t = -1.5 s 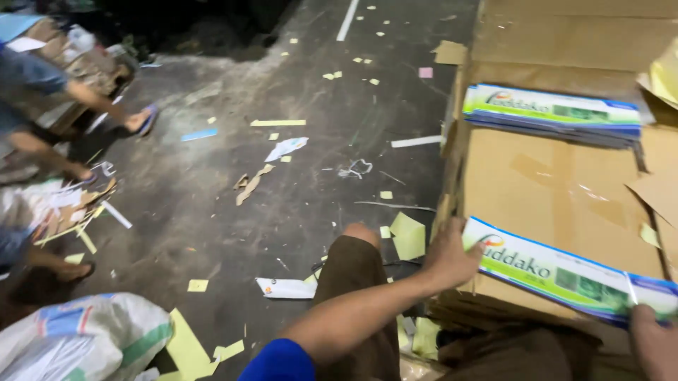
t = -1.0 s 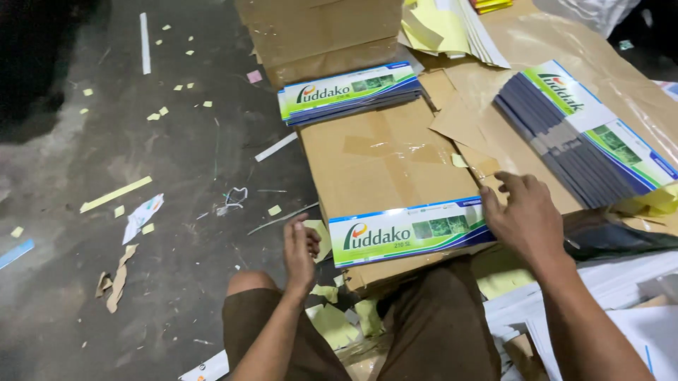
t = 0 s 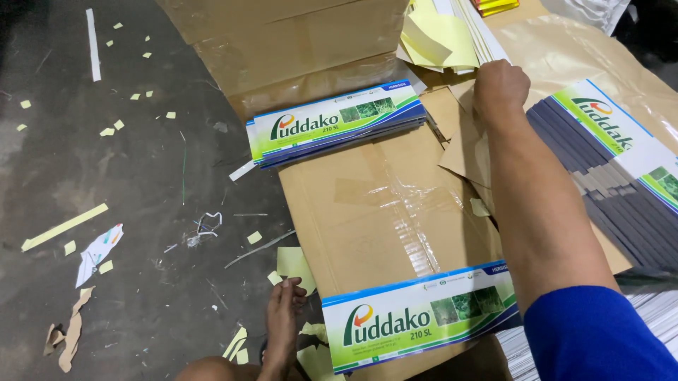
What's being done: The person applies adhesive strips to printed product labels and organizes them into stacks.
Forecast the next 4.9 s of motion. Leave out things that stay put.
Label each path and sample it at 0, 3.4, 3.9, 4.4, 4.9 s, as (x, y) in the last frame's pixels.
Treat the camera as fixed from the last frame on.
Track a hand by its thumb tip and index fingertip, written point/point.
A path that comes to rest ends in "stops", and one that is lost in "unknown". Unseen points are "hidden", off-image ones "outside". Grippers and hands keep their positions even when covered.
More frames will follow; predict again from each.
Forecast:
long yellow adhesive strip: hidden hidden hidden outside (424, 368)

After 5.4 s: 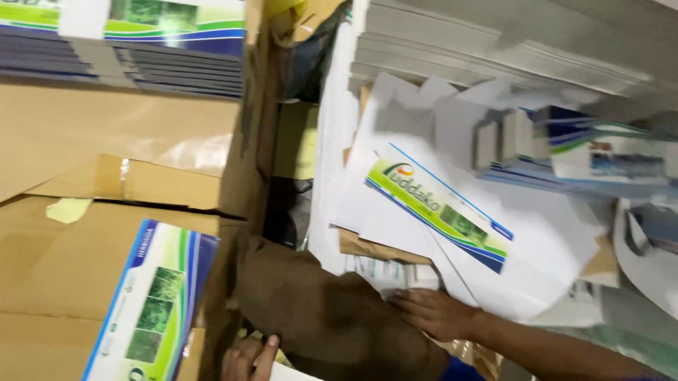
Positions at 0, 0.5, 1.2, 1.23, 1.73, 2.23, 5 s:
long yellow adhesive strip: (291, 374) (313, 379) outside outside outside outside hidden
left hand: (271, 348)/(274, 332) (301, 337)/(298, 336) outside outside outside outside unknown
right hand: (419, 323)/(400, 308) (434, 330)/(426, 311) (391, 306)/(374, 301) (386, 311)/(370, 301) outside outside unknown

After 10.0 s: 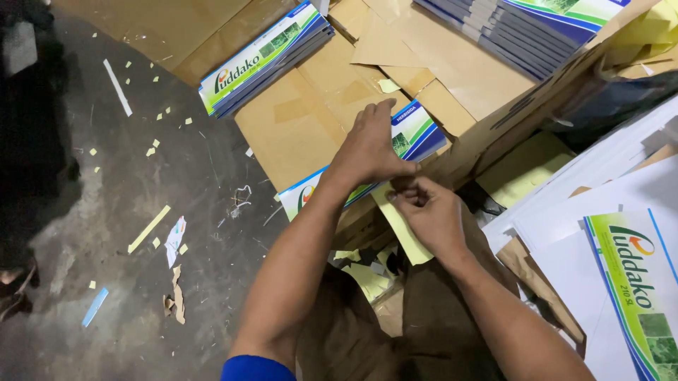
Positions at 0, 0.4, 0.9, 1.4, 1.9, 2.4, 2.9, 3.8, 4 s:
thin stack of Puddako labels: (360, 162) (357, 166) (356, 166) (360, 168) (359, 166) (354, 176) (349, 181) (339, 179) (350, 179)
long yellow adhesive strip: (390, 206) (371, 200) (376, 197) (370, 195) (364, 183) (357, 187) stops
left hand: (413, 168)/(390, 99) (409, 167)/(385, 98) (357, 210)/(324, 153) (349, 204)/(331, 162) (351, 204)/(333, 158) (303, 203)/(271, 164) (299, 244)/(286, 229) (298, 241)/(247, 189) (303, 241)/(279, 178)
right hand: (393, 195)/(400, 188) (382, 205)/(389, 201) (388, 206)/(393, 197) (381, 193)/(390, 189) (380, 196)/(386, 191) (430, 179)/(441, 151) (434, 165)/(428, 151) (444, 166)/(413, 108) (445, 161)/(394, 107)

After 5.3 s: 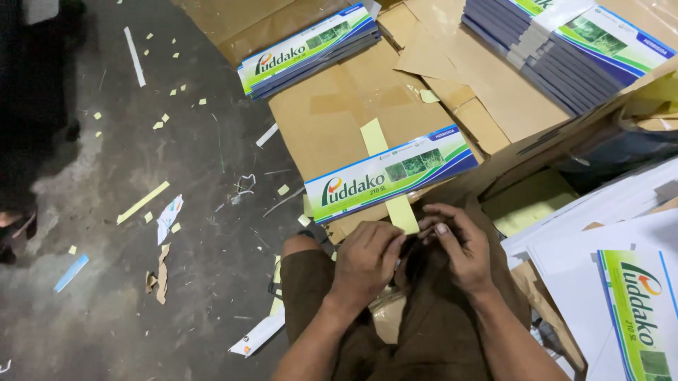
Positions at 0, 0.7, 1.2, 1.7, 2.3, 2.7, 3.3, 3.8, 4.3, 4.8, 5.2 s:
left hand: (404, 241)/(401, 229) (382, 208)/(382, 205) (382, 212)/(385, 211) (385, 217)/(383, 210) (385, 217)/(384, 211) (384, 215)/(383, 211) (390, 219)/(390, 213) (392, 223)/(390, 215) (390, 211)/(385, 205) (394, 208)/(390, 200) (379, 216)/(389, 221)
right hand: (433, 225)/(428, 208) (394, 212)/(396, 203) (395, 214)/(395, 204) (396, 218)/(395, 210) (394, 217)/(393, 210) (399, 215)/(412, 205) (402, 221)/(404, 212) (401, 224)/(403, 216) (414, 230)/(412, 225) (429, 217)/(428, 185) (414, 219)/(404, 206)

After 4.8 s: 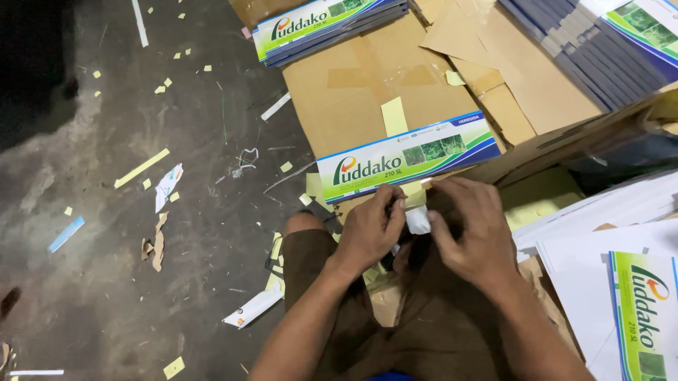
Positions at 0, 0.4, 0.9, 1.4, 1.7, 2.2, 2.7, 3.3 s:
small yellow backing paper piece: hidden hidden hidden (452, 204) (445, 231) hidden hidden hidden
left hand: (402, 205)/(398, 197) (385, 212)/(393, 218) (406, 204)/(416, 211) (402, 198)/(418, 199) (387, 202)/(412, 216) (405, 205)/(419, 213) (405, 217)/(406, 234) (410, 216)/(418, 230)
right hand: (437, 216)/(439, 184) (422, 217)/(413, 204) (418, 223)/(411, 211) (455, 204)/(457, 197) (451, 216)/(452, 203) (434, 203)/(435, 194) (426, 197)/(429, 187) (427, 200)/(433, 193)

